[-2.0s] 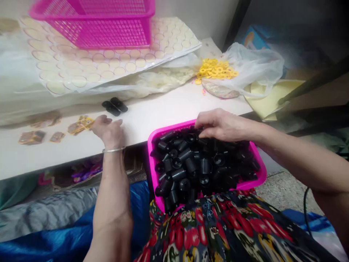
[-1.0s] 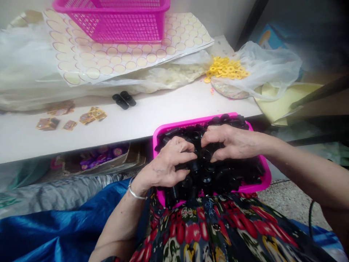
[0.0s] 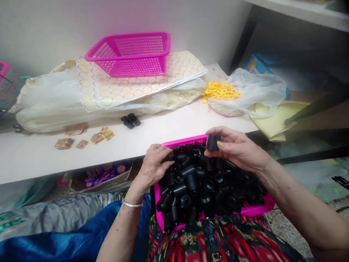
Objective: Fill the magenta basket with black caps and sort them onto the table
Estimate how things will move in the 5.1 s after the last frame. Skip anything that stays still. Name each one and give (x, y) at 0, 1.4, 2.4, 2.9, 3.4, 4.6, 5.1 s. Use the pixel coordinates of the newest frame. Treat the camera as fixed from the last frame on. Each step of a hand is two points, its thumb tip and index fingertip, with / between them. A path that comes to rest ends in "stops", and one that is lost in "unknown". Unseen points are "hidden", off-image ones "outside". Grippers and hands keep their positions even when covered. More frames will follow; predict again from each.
black plastic cap: (213, 143) (199, 145) (206, 147) (207, 147) hidden hidden hidden
black plastic cap: (168, 156) (183, 156) (128, 135) (124, 124) stops
black plastic cap: hidden hidden hidden hidden hidden (182, 193) (185, 208)
left hand: (174, 161)/(176, 153) (199, 164)/(197, 149) (134, 134)/(135, 134) (128, 128)/(126, 126) (169, 160)/(171, 157) (189, 205)/(191, 200) (195, 208)/(197, 194)
right hand: (215, 144)/(210, 134) (202, 151)/(203, 139) (204, 138)/(205, 138) (211, 142)/(212, 142) (198, 163)/(194, 167) (210, 168)/(201, 155) (208, 167)/(201, 149)

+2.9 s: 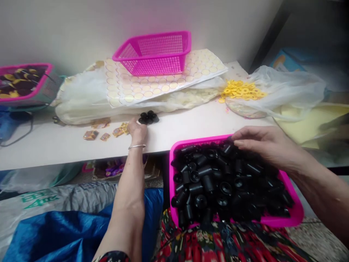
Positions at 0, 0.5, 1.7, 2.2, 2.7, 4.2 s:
black plastic cap: hidden hidden (228, 162) (228, 160) (226, 153) hidden
black plastic cap: hidden hidden (199, 190) (209, 200) (215, 165) (150, 126)
left hand: (146, 124)/(144, 122) (187, 158)/(189, 155) (205, 205)/(208, 201) (216, 209)/(221, 195) (227, 176)/(216, 153) (163, 124)/(159, 124)
right hand: (234, 143)/(233, 143) (217, 164)/(212, 167) (235, 170)/(223, 155) (234, 169)/(223, 149) (232, 152)/(228, 148) (241, 190)/(243, 187)

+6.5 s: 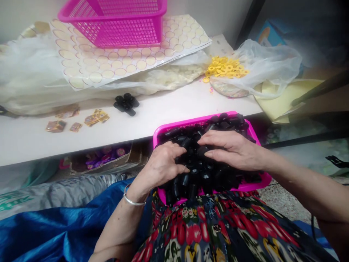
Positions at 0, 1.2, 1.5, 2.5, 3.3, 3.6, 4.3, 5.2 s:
black plastic cap: hidden hidden hidden (192, 155) (182, 148) (177, 144) hidden (134, 113)
black plastic cap: hidden hidden hidden (200, 154) (195, 145) (188, 142) hidden hidden
left hand: (188, 170)/(189, 157) (187, 163)/(187, 166) (192, 167)/(192, 161) (199, 161)/(196, 160) (195, 154)/(196, 141) (193, 148)/(189, 139) unknown
right hand: (208, 155)/(195, 150) (193, 172)/(190, 171) (195, 162)/(190, 161) (209, 160)/(194, 154) (193, 157)/(193, 140) (190, 150)/(191, 138) (209, 152)/(205, 154) (201, 154)/(196, 140)

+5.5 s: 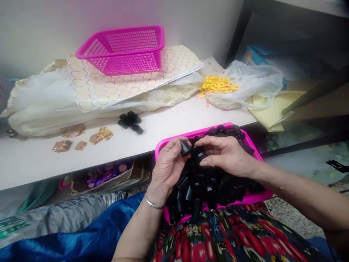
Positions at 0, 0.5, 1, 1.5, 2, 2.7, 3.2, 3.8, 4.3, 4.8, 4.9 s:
black plastic cap: (185, 148) (191, 153) (158, 148) (170, 159) (170, 161) (184, 161) (187, 162) (187, 157) (150, 145) (131, 139) (129, 137)
black plastic cap: (200, 154) (209, 139) (214, 143) hidden hidden hidden hidden hidden hidden hidden hidden
left hand: (184, 143)/(186, 140) (203, 159)/(199, 148) (162, 143)/(164, 142) (174, 155)/(171, 154) (180, 164)/(177, 154) (193, 168)/(192, 149) (198, 170)/(196, 153) (189, 158)/(186, 148) (206, 193)/(199, 153) (141, 140)/(133, 137) (139, 138)/(133, 138)
right hand: (202, 167)/(196, 148) (211, 143)/(208, 133) (210, 149)/(209, 140) (192, 169)/(186, 168) (188, 171)/(184, 162) (195, 172)/(190, 156) (199, 178)/(196, 157) (196, 178)/(195, 157) (189, 173)/(194, 154) (194, 140)/(195, 144) (191, 141)/(190, 145)

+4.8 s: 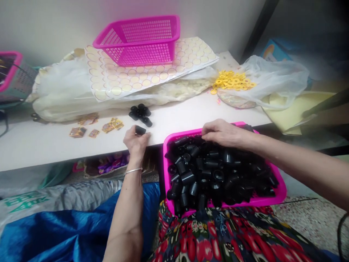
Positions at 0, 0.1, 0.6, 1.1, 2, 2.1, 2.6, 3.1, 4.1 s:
black plastic cap: (140, 130) (138, 129) (144, 126) (141, 125) (136, 122) stops
black plastic cap: hidden hidden (198, 125) (212, 129) (205, 135) (205, 135) (207, 134) (218, 139) (209, 145)
left hand: (150, 132)/(142, 129) (148, 131)/(141, 130) (150, 128)/(138, 122) unknown
right hand: (203, 136)/(204, 140) (201, 137)/(199, 141) (191, 132)/(191, 125) (211, 138)/(210, 125) (210, 142)/(205, 134) (209, 141)/(204, 135) (211, 140)/(206, 134) (225, 144)/(218, 138) (215, 149)/(207, 148)

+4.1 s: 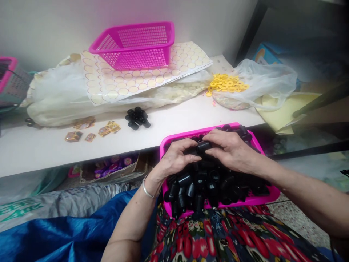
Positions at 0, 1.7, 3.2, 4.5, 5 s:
magenta basket of black caps: (217, 172) (217, 172) (216, 179) (199, 182) (193, 185)
black plastic cap: (204, 146) hidden (216, 136) hidden hidden
left hand: (202, 159)/(201, 149) (148, 128)/(128, 123) (175, 143)/(178, 138) (186, 148)/(189, 144) (181, 150)/(186, 146)

